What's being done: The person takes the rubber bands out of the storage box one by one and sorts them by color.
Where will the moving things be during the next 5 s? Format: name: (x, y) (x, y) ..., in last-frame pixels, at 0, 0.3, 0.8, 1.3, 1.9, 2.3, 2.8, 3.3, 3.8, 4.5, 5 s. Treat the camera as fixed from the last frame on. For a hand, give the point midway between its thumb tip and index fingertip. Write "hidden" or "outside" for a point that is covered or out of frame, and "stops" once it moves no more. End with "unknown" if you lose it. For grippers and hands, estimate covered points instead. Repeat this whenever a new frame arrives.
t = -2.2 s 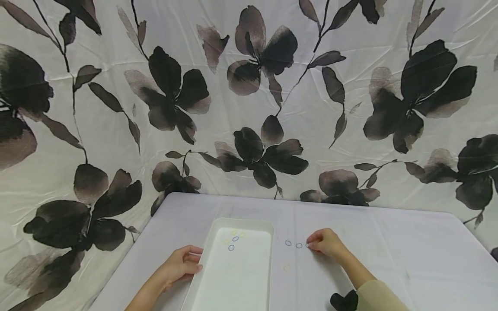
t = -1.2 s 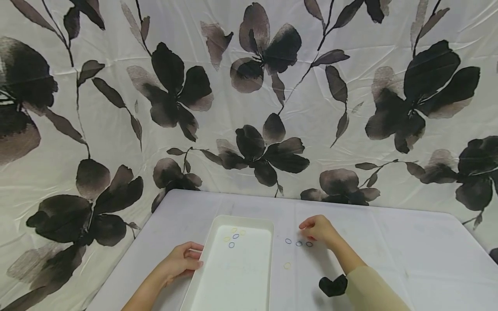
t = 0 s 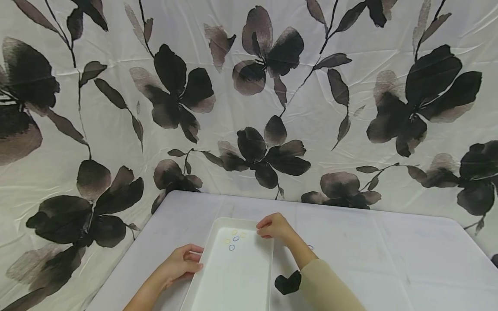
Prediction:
yellow rubber band: (243, 235) (243, 235) (243, 235) (244, 236) (242, 239) (251, 237) (279, 238) (291, 247) (295, 267) (296, 269) (299, 270)
right hand: (251, 229) (241, 231) (238, 233) (240, 238) (236, 240) (246, 236) (272, 236) (284, 246) (287, 265) (287, 264) (284, 248)

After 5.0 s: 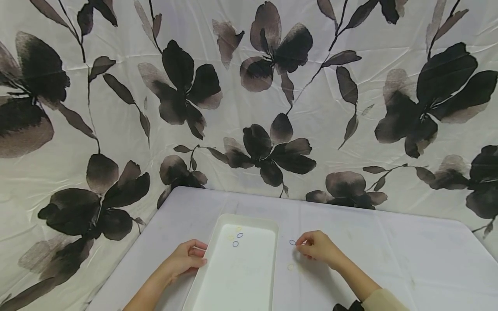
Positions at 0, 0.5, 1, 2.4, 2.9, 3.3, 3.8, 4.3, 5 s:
blue rubber band: (236, 244) (236, 244) (236, 244) (236, 244) (236, 244) (236, 246) (242, 245) (248, 240) (278, 232)
right hand: (288, 246) (272, 232) (251, 229) (230, 242) (230, 244) (231, 246) (238, 244) (243, 239) (271, 230)

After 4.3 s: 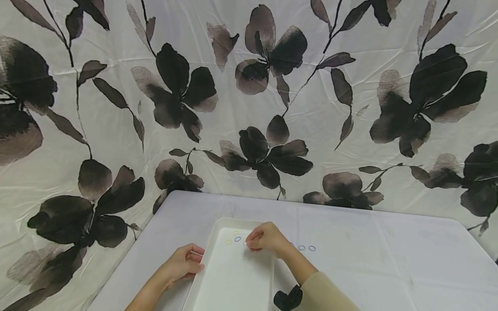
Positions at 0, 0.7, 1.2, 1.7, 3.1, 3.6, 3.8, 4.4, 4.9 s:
blue rubber band: (246, 244) (276, 235) (294, 235) (314, 238) (321, 249) stops
right hand: (241, 242) (269, 232) (288, 232) (306, 236) (312, 247) (314, 245) (313, 242) (299, 226) (277, 221)

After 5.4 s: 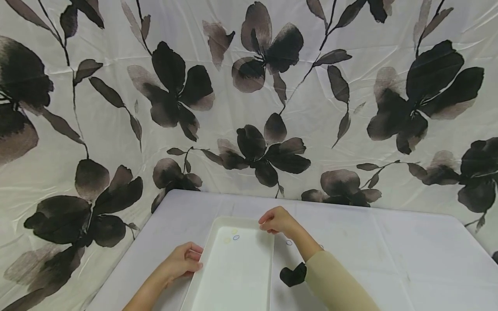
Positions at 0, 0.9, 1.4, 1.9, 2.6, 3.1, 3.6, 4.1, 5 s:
yellow rubber band: (227, 239) (227, 239) (227, 240) (226, 243) (228, 244) (230, 241) (233, 236) (240, 234) (256, 236)
right hand: (253, 225) (226, 238) (222, 238) (224, 244) (223, 245) (224, 240) (227, 236) (234, 234) (250, 235)

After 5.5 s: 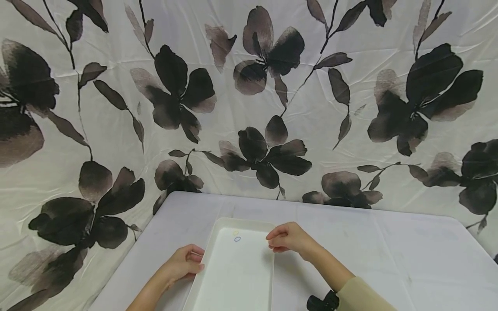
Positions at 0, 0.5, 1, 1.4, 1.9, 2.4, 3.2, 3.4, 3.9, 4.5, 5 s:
yellow rubber band: (266, 240) (277, 243) (288, 246) (296, 249) (305, 253) (310, 260) (312, 272) stops
right hand: (261, 239) (272, 241) (283, 244) (290, 248) (298, 251) (303, 259) (305, 269) (305, 269) (304, 269) (303, 255) (291, 241)

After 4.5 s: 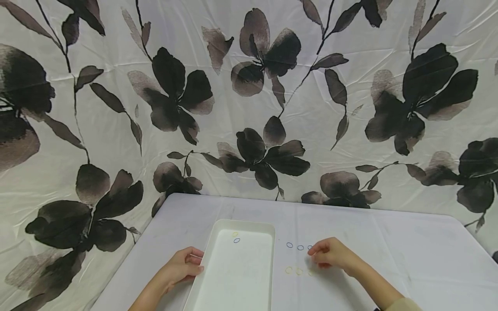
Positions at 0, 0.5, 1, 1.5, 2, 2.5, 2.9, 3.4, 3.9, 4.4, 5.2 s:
blue rubber band: (237, 240) (237, 240) (237, 240) (237, 240) (237, 240) (237, 240) (237, 240) (236, 242) (238, 242) (244, 237) (253, 233)
right hand: (302, 256) (291, 242) (276, 230) (260, 225) (241, 231) (234, 236) (232, 237) (231, 241) (233, 241) (238, 237) (246, 232)

